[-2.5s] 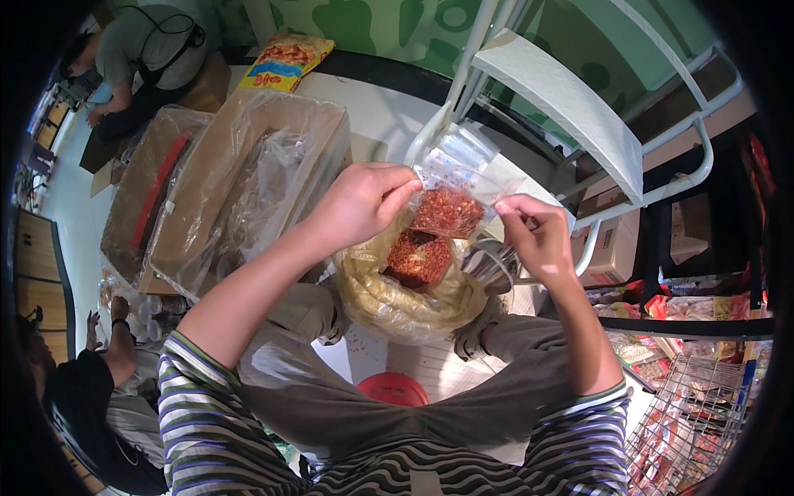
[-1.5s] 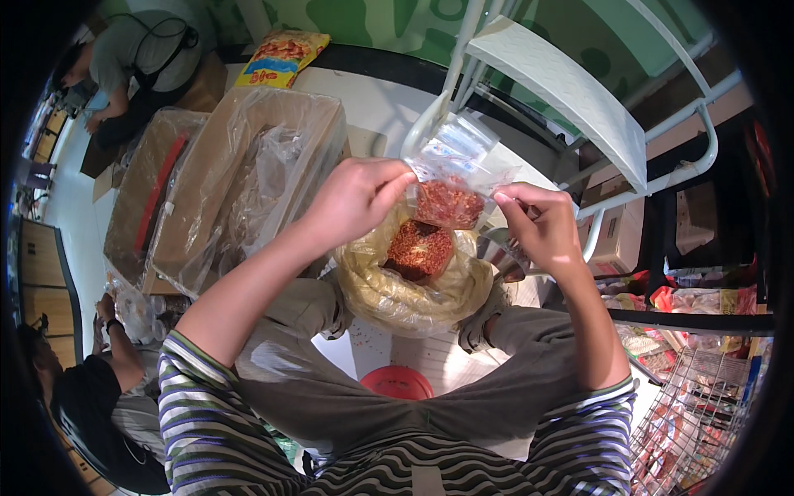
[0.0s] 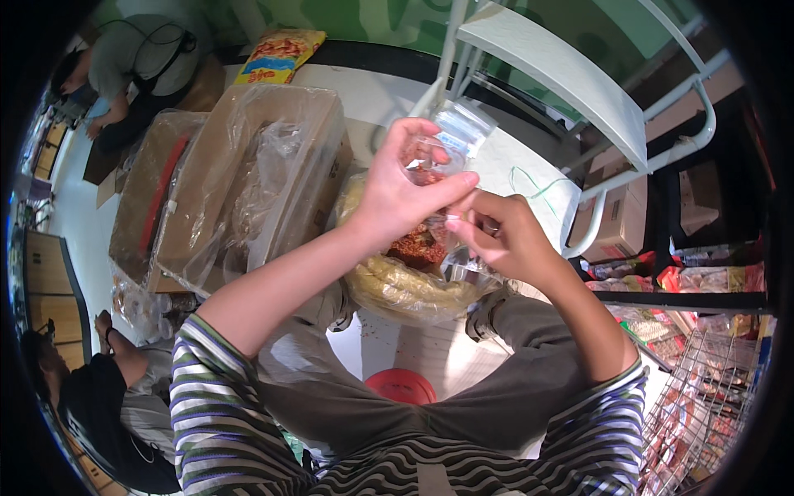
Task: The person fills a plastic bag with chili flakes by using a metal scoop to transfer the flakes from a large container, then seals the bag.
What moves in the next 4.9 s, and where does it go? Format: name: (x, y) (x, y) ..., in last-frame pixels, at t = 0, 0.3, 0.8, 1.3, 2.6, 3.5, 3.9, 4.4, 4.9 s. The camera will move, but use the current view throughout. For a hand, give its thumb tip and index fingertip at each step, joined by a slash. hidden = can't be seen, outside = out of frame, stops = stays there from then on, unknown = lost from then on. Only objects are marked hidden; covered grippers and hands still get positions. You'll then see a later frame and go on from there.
small clear zip bag of chili flakes: (428, 164) (427, 165) (417, 163) (426, 170) (452, 232) (384, 206) (363, 208) (360, 214) (372, 219)
metal scoop: (469, 263) (469, 263) (463, 279) (452, 269) (497, 220) (436, 254) (412, 248) (401, 244) (415, 245)
left hand: (472, 181)/(436, 132) (470, 182)/(434, 135) (461, 176)/(428, 130) (464, 199)/(437, 122) (473, 298)/(492, 185) (390, 234)/(398, 184) (374, 234)/(378, 181) (373, 242)/(376, 186) (377, 248)/(387, 196)
right hand: (452, 226)/(457, 224) (452, 228)/(458, 227) (445, 234)/(450, 234) (434, 239)/(438, 243) (461, 211)/(462, 200) (471, 250)/(468, 249) (424, 261)/(427, 269) (410, 251)/(412, 256) (434, 259)/(434, 261)

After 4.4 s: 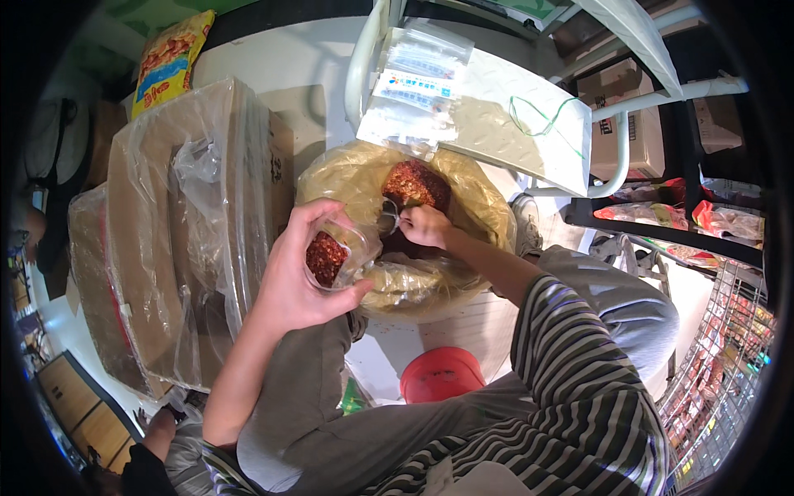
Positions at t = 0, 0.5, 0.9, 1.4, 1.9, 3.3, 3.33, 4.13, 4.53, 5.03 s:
small clear zip bag of chili flakes: (333, 255) (351, 248) (355, 227) (422, 216) (445, 215) (439, 192) (437, 192) (446, 188) (437, 188) (420, 180)
metal scoop: (388, 218) (406, 217) (442, 213) (520, 211) (513, 229) (563, 197) (566, 194) (514, 191) (499, 227) (558, 181)
left hand: (365, 285)/(338, 205) (373, 281)/(359, 207) (376, 267)/(361, 195) (426, 252)/(420, 182) (452, 250)/(448, 173) (464, 226)/(433, 157) (463, 223)/(430, 155) (471, 207)/(434, 137) (456, 205)/(423, 140) (440, 200)/(398, 142)
right hand: (401, 224)/(405, 226) (433, 227)/(434, 227) (494, 238)/(490, 229) (567, 246)/(568, 238) (593, 250)/(574, 217) (704, 191)/(685, 164) (705, 189)/(684, 161) (467, 209)/(467, 192) (480, 185)/(477, 184) (607, 111)/(608, 108)

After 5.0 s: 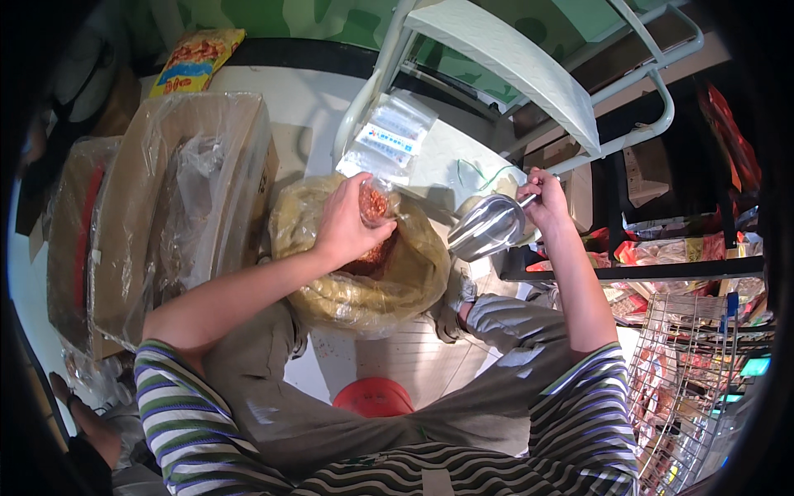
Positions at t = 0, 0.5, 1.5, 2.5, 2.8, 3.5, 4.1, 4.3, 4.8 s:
small clear zip bag of chili flakes: (376, 203) (371, 205) (382, 191) (400, 204) (402, 205) (397, 207) (393, 195) (395, 200) (355, 186)
metal scoop: (488, 226) (481, 229) (467, 237) (461, 233) (458, 236) (469, 229) (462, 239) (469, 235) (439, 244)
left hand: (388, 222)/(366, 173) (385, 225)/(362, 177) (411, 222)/(382, 156) (427, 237)/(405, 164) (427, 238)/(405, 165) (422, 242)/(402, 167) (420, 226)/(391, 156) (422, 233)/(396, 159) (375, 207)/(359, 160)
right hand: (532, 169)/(533, 167) (523, 170)/(522, 170) (492, 173)/(476, 178) (438, 248)/(424, 178) (442, 259)/(415, 185) (451, 248)/(425, 180) (446, 257)/(428, 178) (449, 249)/(442, 169) (454, 192)/(441, 210)

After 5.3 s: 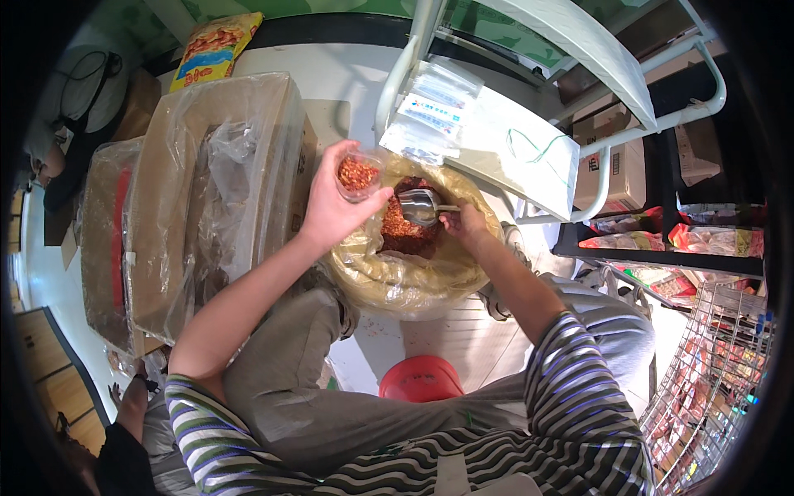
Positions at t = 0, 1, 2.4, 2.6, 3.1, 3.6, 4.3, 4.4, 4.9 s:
small clear zip bag of chili flakes: (357, 175) (366, 186) (418, 200) (427, 196) (443, 205) (440, 194) (420, 148) (416, 144) (420, 158)
metal scoop: (419, 207) (383, 227) (491, 212) (488, 204) (496, 187) (538, 159) (534, 171) (519, 181) (433, 215)
left hand: (387, 193)/(355, 146) (389, 201)/(366, 157) (427, 227)/(427, 170) (441, 224)/(436, 164) (453, 234)/(444, 173) (451, 226)/(444, 160) (446, 171)/(415, 122) (441, 167)/(411, 117) (438, 180)/(413, 132)
right hand: (454, 196)/(446, 205) (389, 229)/(394, 233) (539, 237)/(532, 242) (543, 225)/(539, 222) (563, 173)/(559, 155) (647, 159)/(640, 139) (598, 161)/(596, 146) (562, 172)/(561, 164) (451, 212)/(444, 204)

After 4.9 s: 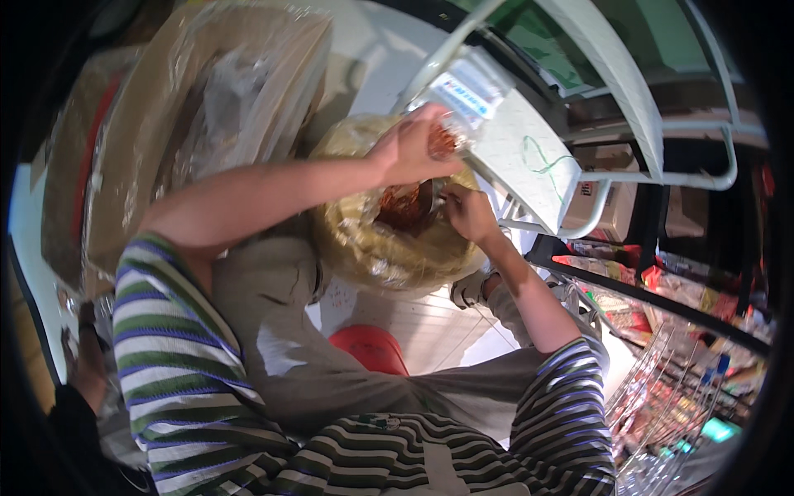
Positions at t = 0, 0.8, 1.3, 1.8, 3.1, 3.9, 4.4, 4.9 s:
small clear zip bag of chili flakes: (444, 140) (445, 139) (448, 139) (435, 143) (441, 195) (435, 187) (428, 183) (433, 190)
metal scoop: (432, 198) (418, 224) (395, 221) (400, 212) (500, 214) (532, 197) (541, 201) (545, 206)
left hand: (457, 167)/(444, 112) (457, 164)/(448, 112) (456, 166)/(447, 114) (446, 169)/(440, 114) (442, 217)/(456, 166) (441, 221)/(445, 163) (435, 211)/(435, 157) (440, 223)/(443, 165)
right hand: (451, 199)/(445, 190) (429, 244)/(430, 239) (412, 240)/(413, 232) (424, 230)/(428, 227) (552, 243)/(548, 233) (593, 183)/(573, 173) (570, 185)/(553, 178) (578, 184)/(565, 181)

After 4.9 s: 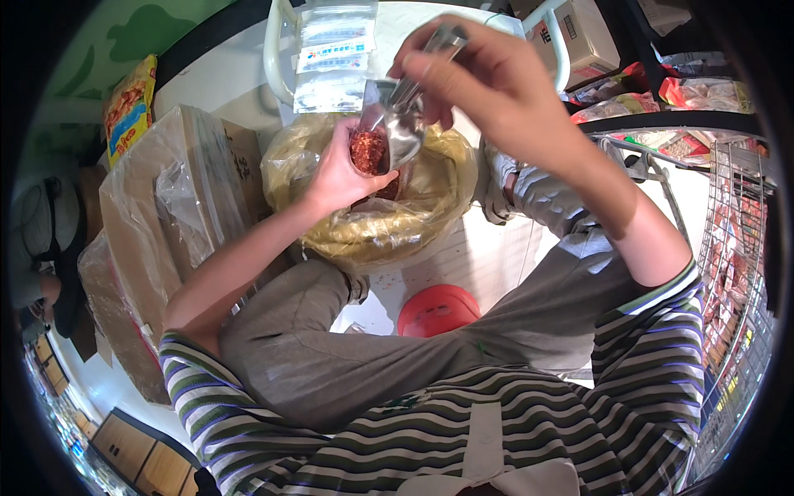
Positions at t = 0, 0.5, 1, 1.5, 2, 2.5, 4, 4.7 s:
metal scoop: (396, 122) (375, 133) (360, 134) (375, 113) (391, 125) (392, 130) (365, 117) (376, 105)
left hand: (396, 175)/(361, 123) (396, 174)/(362, 122) (393, 173)/(362, 120) (394, 169)/(366, 112) (397, 182)/(392, 133) (398, 184)/(392, 137) (397, 166)/(367, 110) (399, 166)/(366, 110)
right hand: (408, 66)/(407, 70) (392, 79)/(394, 79) (408, 69)/(404, 62) (461, 20)/(442, 16) (456, 68)/(431, 57) (469, 73)/(438, 60) (428, 51)/(421, 31) (447, 18)/outside

